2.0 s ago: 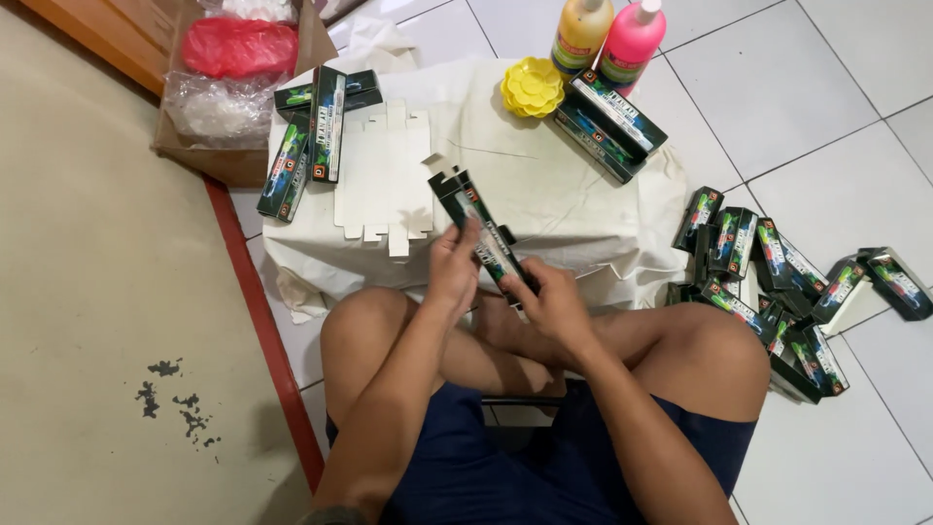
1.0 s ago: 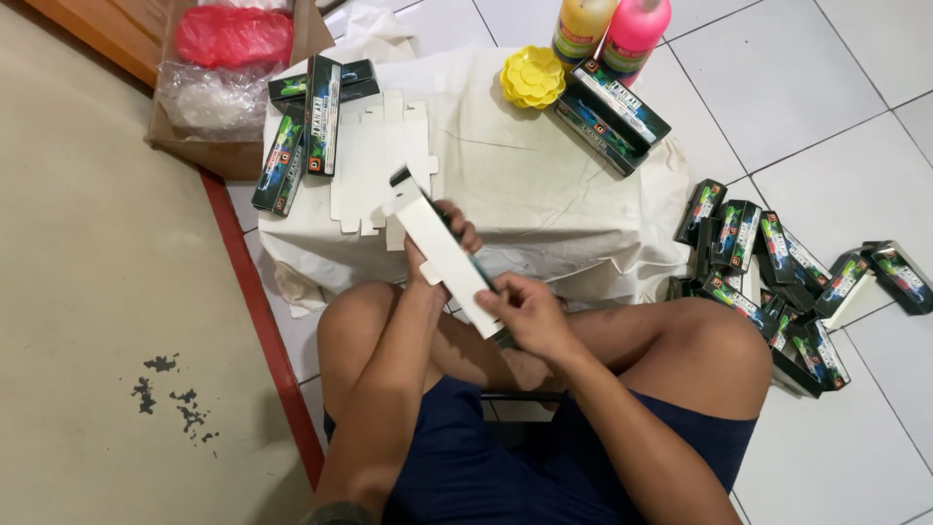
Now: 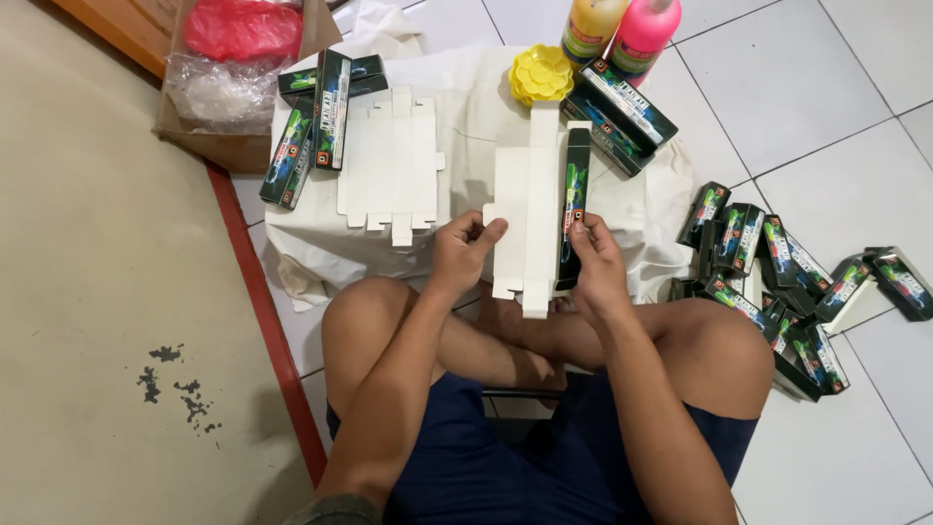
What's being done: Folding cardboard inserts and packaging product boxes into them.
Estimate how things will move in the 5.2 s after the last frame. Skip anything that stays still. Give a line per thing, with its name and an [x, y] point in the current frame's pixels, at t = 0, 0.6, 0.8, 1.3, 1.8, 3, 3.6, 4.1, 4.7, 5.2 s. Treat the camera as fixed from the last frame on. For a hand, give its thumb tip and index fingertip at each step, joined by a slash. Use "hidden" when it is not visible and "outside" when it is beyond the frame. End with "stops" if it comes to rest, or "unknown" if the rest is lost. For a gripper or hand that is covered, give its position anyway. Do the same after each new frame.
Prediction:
dark green printed carton with white inside: [539, 213] [534, 218] [540, 206] [531, 221] [528, 230] [526, 210] [517, 201] [538, 211] [501, 212] [508, 230]
left hand: [501, 220]/[489, 242] [490, 222]/[474, 242] [507, 223]/[494, 224] [510, 231]/[508, 206] [513, 229]/[516, 223] [479, 210]/[500, 221] [464, 210]/[493, 223] [497, 219]/[516, 231] [501, 219]/[482, 213] [523, 233]/[507, 217]
right hand: [582, 223]/[573, 221] [575, 225]/[575, 220] [562, 231]/[561, 223] [546, 240]/[542, 225] [555, 241]/[551, 233] [546, 231]/[541, 244] [620, 221]/[627, 210] [544, 228]/[542, 222] [560, 224]/[597, 195] [537, 242]/[541, 224]

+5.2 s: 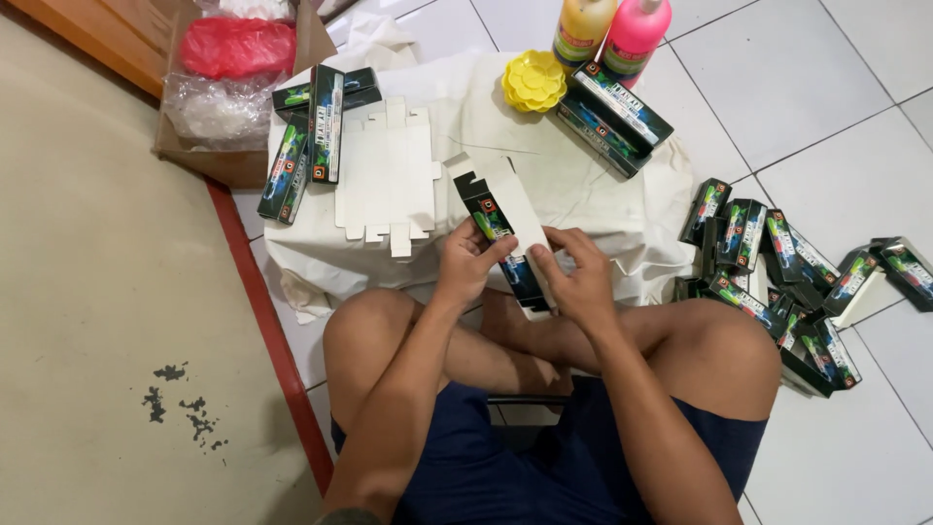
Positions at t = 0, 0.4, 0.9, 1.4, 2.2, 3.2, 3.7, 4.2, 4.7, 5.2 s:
dark green printed carton with white inside: [504, 236] [507, 236] [538, 275] [509, 243] [485, 232] [558, 240] [501, 205] [488, 207] [489, 212] [483, 206]
left hand: [519, 238]/[502, 223] [517, 232]/[505, 226] [555, 269]/[541, 270] [509, 225]/[505, 244] [486, 212]/[482, 233] [554, 274]/[527, 300] [513, 225]/[506, 248] [500, 220]/[492, 226] [482, 213]/[485, 238] [497, 220]/[460, 192]
right hand: [533, 247]/[537, 229] [532, 250]/[534, 243] [577, 222]/[569, 248] [539, 240]/[535, 262] [534, 246]/[535, 274] [586, 209]/[586, 201] [535, 245]/[529, 241] [520, 256]/[515, 253] [503, 266]/[506, 267] [512, 257]/[504, 230]

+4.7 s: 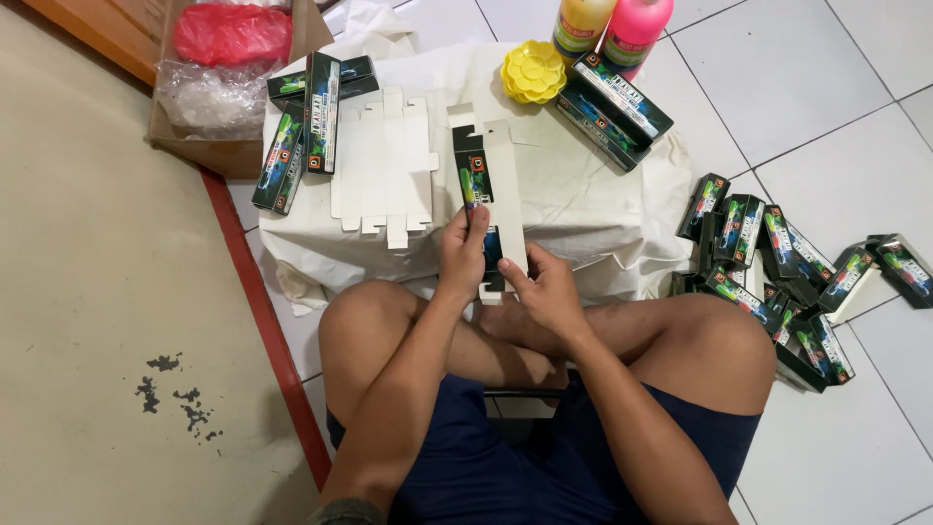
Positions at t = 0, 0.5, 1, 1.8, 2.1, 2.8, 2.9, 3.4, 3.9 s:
dark green printed carton with white inside: [488, 204] [482, 199] [526, 250] [537, 265] [527, 285] [536, 285] [533, 286] [532, 289] [535, 295]
left hand: [481, 205]/[484, 230] [496, 213]/[459, 184] [519, 246]/[524, 219] [511, 233]/[509, 222] [512, 237]/[504, 232] [519, 248]/[511, 222] [516, 247]/[513, 222] [522, 252]/[521, 230] [516, 257]/[524, 240]
right hand: [502, 259]/[505, 260] [511, 250]/[503, 223] [544, 228]/[549, 200] [548, 235]/[571, 208] [541, 245]/[547, 234] [539, 246]/[542, 242] stops

